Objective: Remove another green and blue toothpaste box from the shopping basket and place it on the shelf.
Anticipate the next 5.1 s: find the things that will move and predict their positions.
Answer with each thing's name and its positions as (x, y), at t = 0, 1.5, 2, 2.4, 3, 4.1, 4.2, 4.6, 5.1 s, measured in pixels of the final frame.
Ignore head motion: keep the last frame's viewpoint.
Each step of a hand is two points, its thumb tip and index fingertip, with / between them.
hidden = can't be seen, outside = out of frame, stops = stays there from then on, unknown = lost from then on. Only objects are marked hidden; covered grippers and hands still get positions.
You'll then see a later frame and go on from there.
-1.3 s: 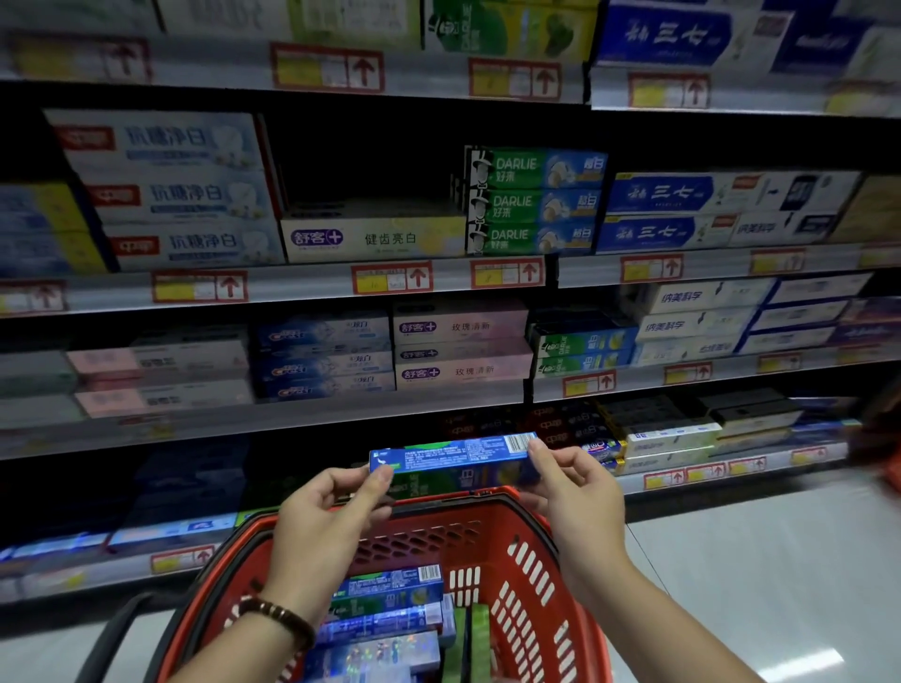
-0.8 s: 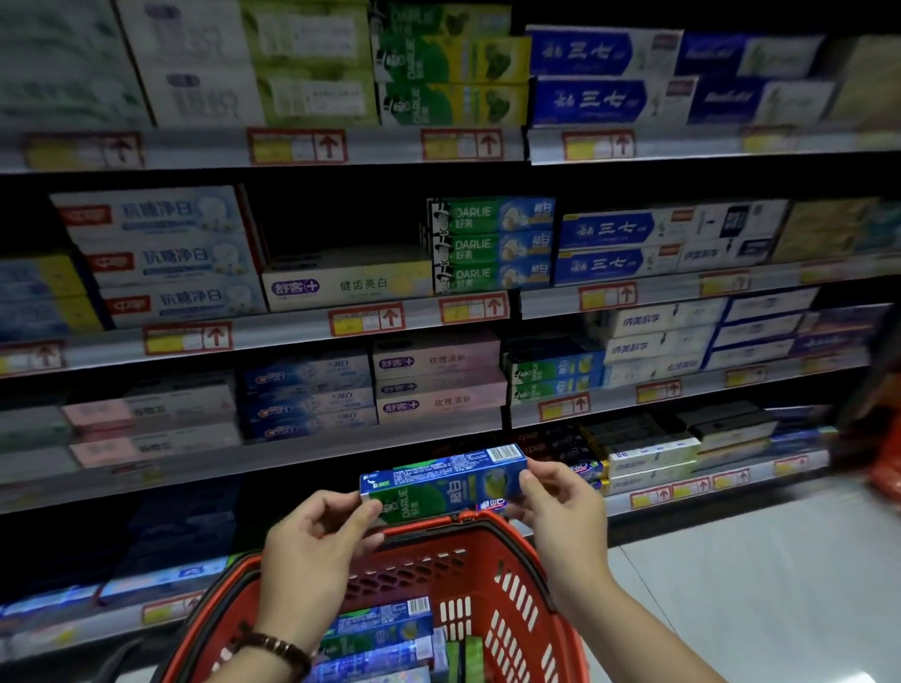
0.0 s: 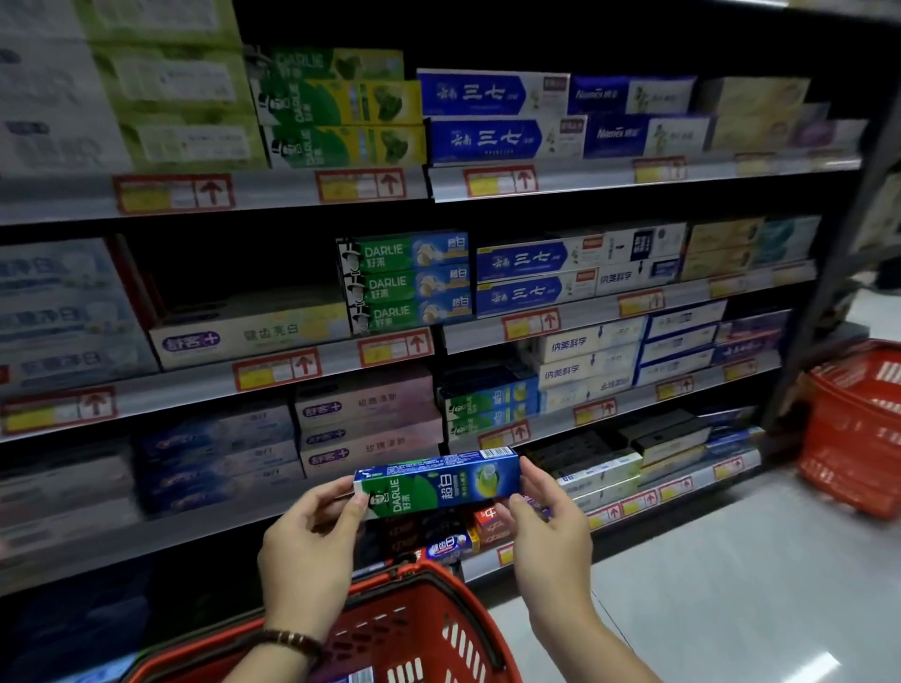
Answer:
green and blue Darlie toothpaste box: (436, 483) (485, 386) (487, 385) (490, 376) (487, 369) stops
left hand: (364, 496)/(357, 482) (454, 379)/(425, 365) (469, 406)/(438, 367) (473, 413)/(450, 373) (479, 411)/(451, 371) (477, 405)/(444, 367) (478, 404)/(444, 363) (472, 404)/(446, 366) (439, 428)/(424, 402)
right hand: (517, 495)/(525, 457) (527, 389)/(536, 358) (518, 387)/(541, 363) (505, 393)/(522, 370) (498, 394)/(513, 370) (497, 397)/(506, 381) (497, 397)/(505, 382) (504, 391)/(514, 370) (502, 405)/(501, 391)

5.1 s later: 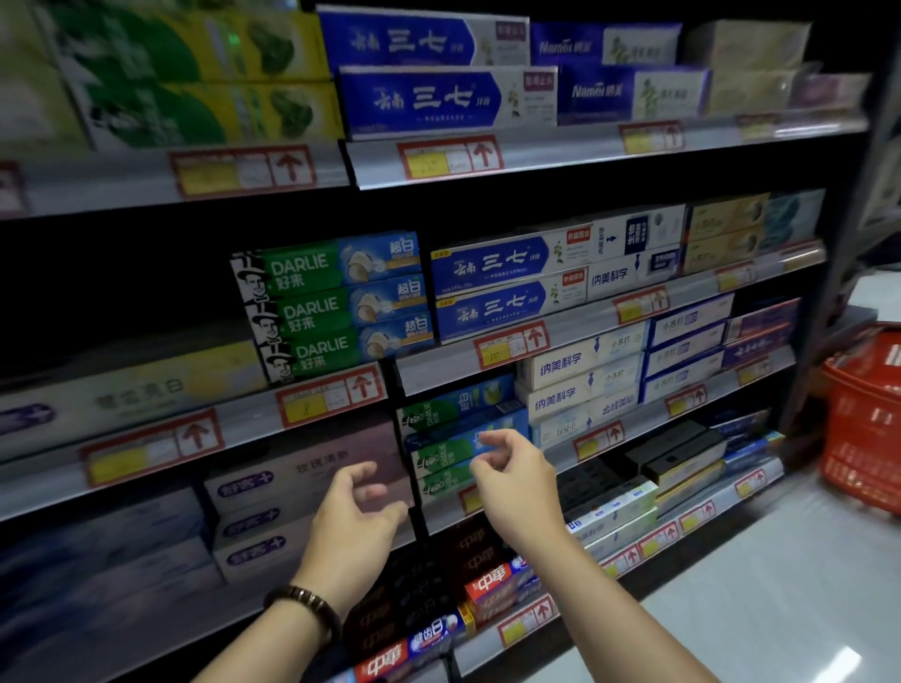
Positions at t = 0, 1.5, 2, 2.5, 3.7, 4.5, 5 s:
left hand: (400, 502)/(378, 465) outside outside outside outside outside outside
right hand: (484, 457)/(481, 436) outside outside outside outside outside outside

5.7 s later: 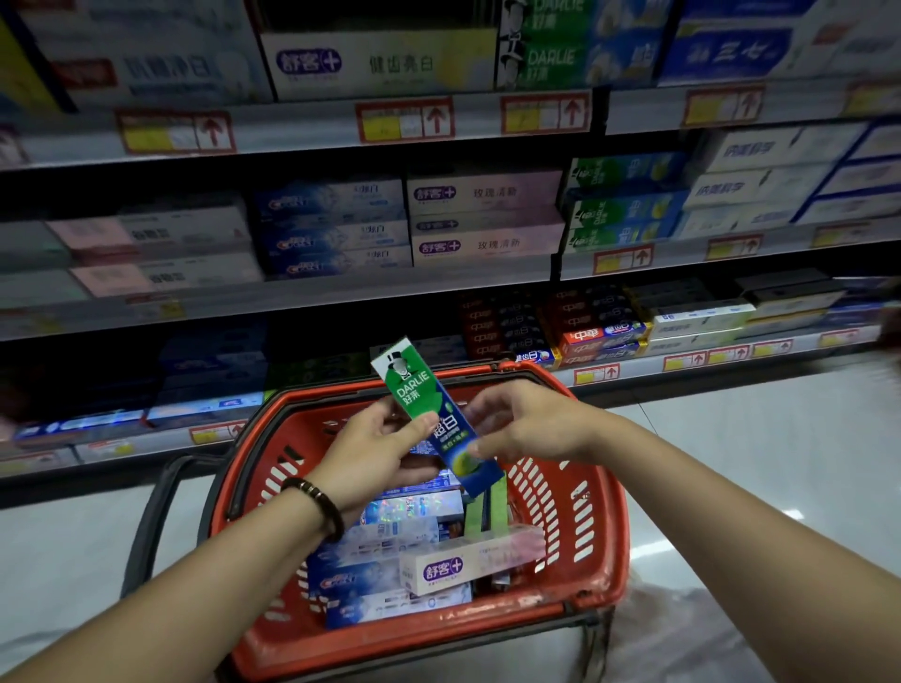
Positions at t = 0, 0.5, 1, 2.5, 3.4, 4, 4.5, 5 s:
green and blue Darlie toothpaste box: (438, 417) (417, 386) (434, 359) (473, 308) (585, 234) (624, 183) (633, 180) (637, 177)
left hand: (434, 419)/(435, 407) (404, 378)/(400, 378) (365, 353)/(366, 342) (383, 334)/(388, 325) (500, 241)/(498, 239) (557, 191)/(556, 187) (577, 177)/(572, 178) (582, 181)/(568, 181)
right hand: (470, 450)/(463, 427) (484, 419)/(472, 403) (502, 367)/(488, 350) (566, 306)/(559, 303) (674, 239)/(671, 232) (696, 188)/(701, 177) (693, 188)/(701, 172) (681, 179)/(703, 166)

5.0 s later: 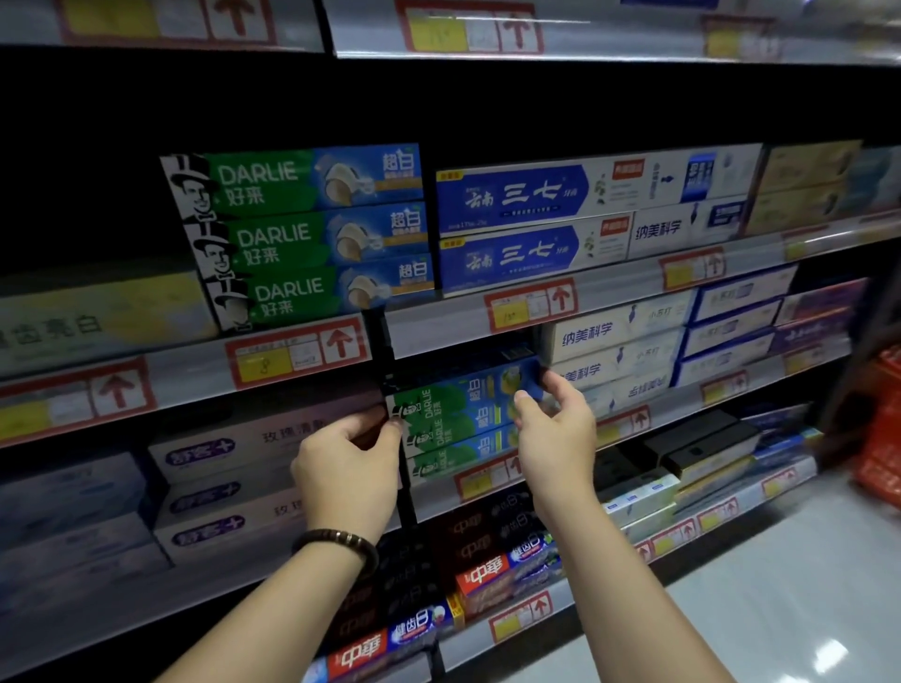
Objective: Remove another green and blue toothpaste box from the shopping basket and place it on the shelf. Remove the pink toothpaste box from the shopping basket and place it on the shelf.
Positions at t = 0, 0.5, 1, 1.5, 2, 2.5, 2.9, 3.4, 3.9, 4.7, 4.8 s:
left hand: (392, 412)/(379, 409) (409, 421)/(394, 409) (410, 428)/(398, 408) (417, 430)/(409, 414) (424, 434)/(425, 411) (420, 429)/(381, 392) (385, 471)/(362, 434) (198, 628)/(200, 588) outside outside outside
right hand: (521, 383)/(545, 360) (515, 388)/(548, 362) (512, 391)/(543, 366) (506, 397)/(538, 371) (503, 400)/(535, 374) (501, 425)/(519, 392) (495, 443)/(501, 416) (366, 605)/(379, 557) outside outside outside

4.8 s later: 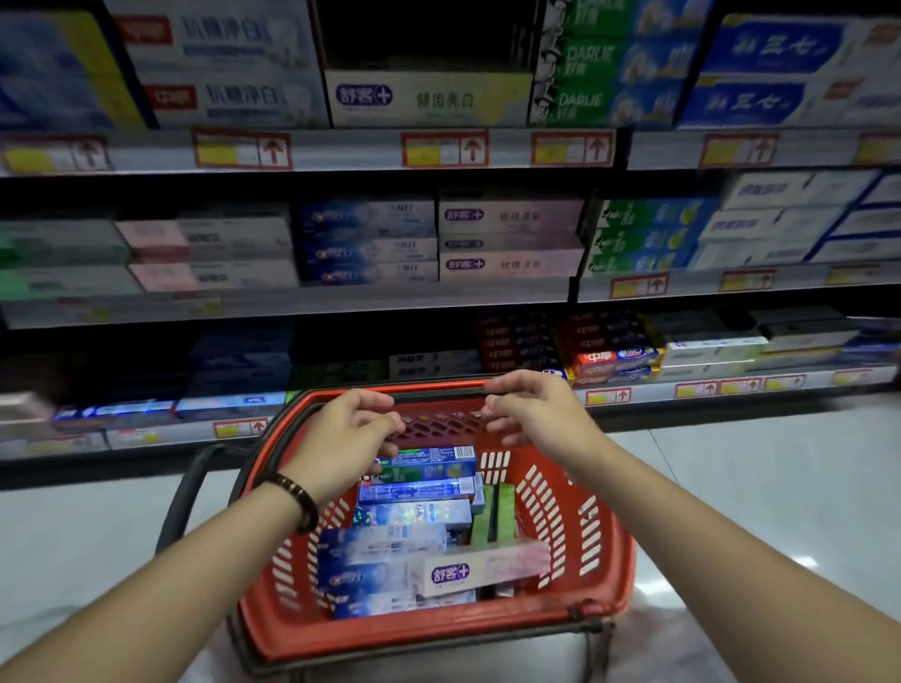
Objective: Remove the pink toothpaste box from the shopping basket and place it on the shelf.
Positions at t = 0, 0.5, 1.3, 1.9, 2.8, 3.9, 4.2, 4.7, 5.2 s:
pink toothpaste box: (480, 568) (480, 568) (486, 566) (487, 558) (466, 527) (441, 433) (444, 418) (457, 376) (464, 335)
left hand: (393, 415)/(392, 405) (419, 461)/(413, 453) (449, 572)/(427, 545) (451, 568)/(430, 556) (406, 497)/(406, 502) (351, 389)/(363, 412) (351, 383)/(366, 411) (377, 366)/(377, 359) (369, 345)/(370, 331)
right hand: (489, 399)/(487, 391) (472, 448)/(470, 440) (496, 454)/(492, 454) (500, 449)/(495, 452) (511, 446)/(505, 452) (520, 464)/(518, 426) (522, 425)/(531, 398) (535, 383)/(537, 366) (543, 340)/(548, 324)

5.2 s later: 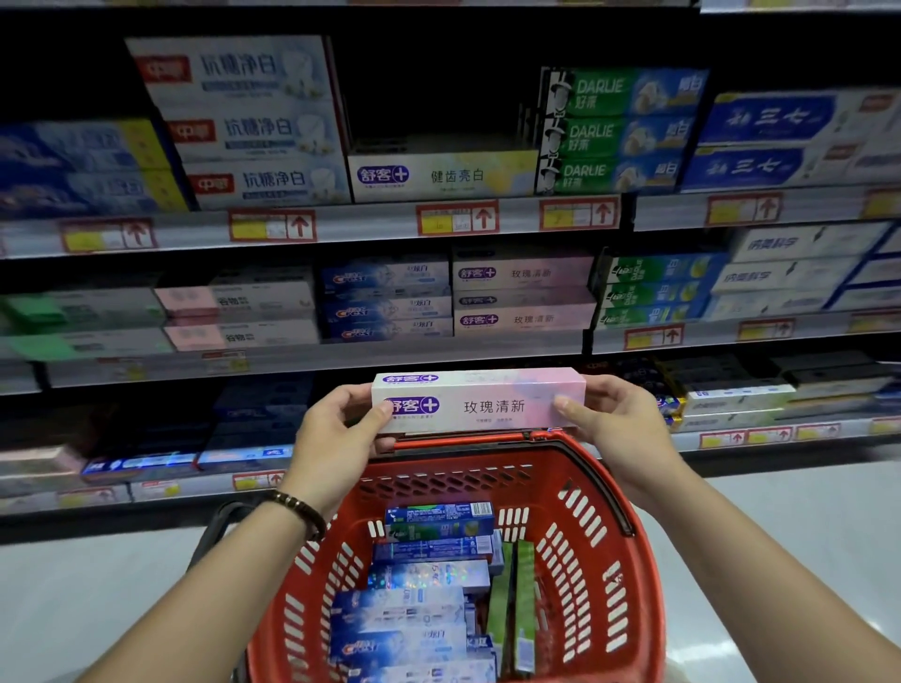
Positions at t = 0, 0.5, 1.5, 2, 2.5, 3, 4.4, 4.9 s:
pink toothpaste box: (477, 401) (492, 384) (535, 304) (535, 288) stops
left hand: (385, 407)/(387, 392) (394, 394)/(393, 380) (458, 311)/(457, 290) (471, 303)/(456, 272) (477, 305)/(451, 277) (485, 318)/(454, 286) (506, 330)/(464, 293) (506, 325)/(458, 293)
right hand: (558, 399)/(563, 382) (584, 376)/(580, 364) (619, 303)/(623, 295) (613, 290)/(618, 277) (607, 286)/(614, 278) (592, 293)/(609, 286) (573, 303)/(605, 282) (568, 304)/(595, 284)

